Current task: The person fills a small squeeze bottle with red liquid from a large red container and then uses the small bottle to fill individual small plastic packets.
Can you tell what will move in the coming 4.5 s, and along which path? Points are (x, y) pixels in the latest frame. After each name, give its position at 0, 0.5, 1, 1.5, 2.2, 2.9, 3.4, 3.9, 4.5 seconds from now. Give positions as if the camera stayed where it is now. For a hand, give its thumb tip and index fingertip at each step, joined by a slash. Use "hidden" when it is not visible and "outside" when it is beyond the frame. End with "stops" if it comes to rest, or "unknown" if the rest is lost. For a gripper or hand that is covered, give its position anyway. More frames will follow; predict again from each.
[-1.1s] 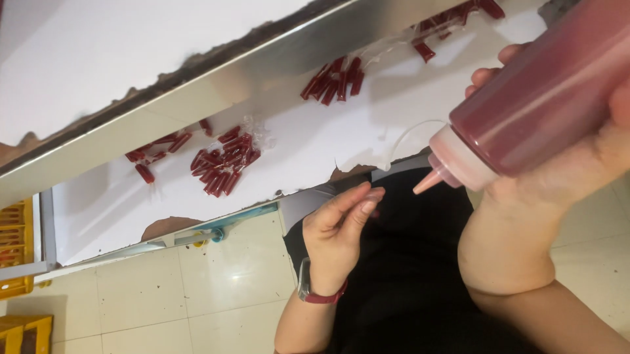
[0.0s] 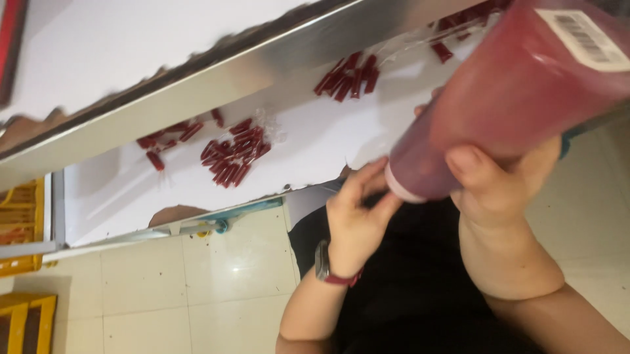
squeeze bottle of red liquid: (502, 103) (409, 81) (493, 63) (506, 81) (476, 95) (366, 89) (355, 93) (352, 90) (357, 87)
small clear plastic packet strip with red filling: hidden (380, 171) (374, 180) (377, 206) (381, 209) (376, 165) (376, 151) stops
left hand: (400, 189)/(382, 156) (372, 153)/(357, 111) (366, 175)/(349, 142) (373, 200)/(345, 160) (382, 192)/(351, 149) (367, 122)/(340, 85) (364, 114)/(350, 85) (366, 118)/(355, 95) (370, 119)/(362, 91)
right hand: (460, 148)/(496, 66) (407, 51)/(434, 3) (523, 43)/(492, 14) (535, 98)/(487, 55) (452, 120)/(457, 58) (377, 36)/(373, 38) (356, 46)/(359, 38) (333, 64)/(343, 43) (340, 60)/(357, 33)

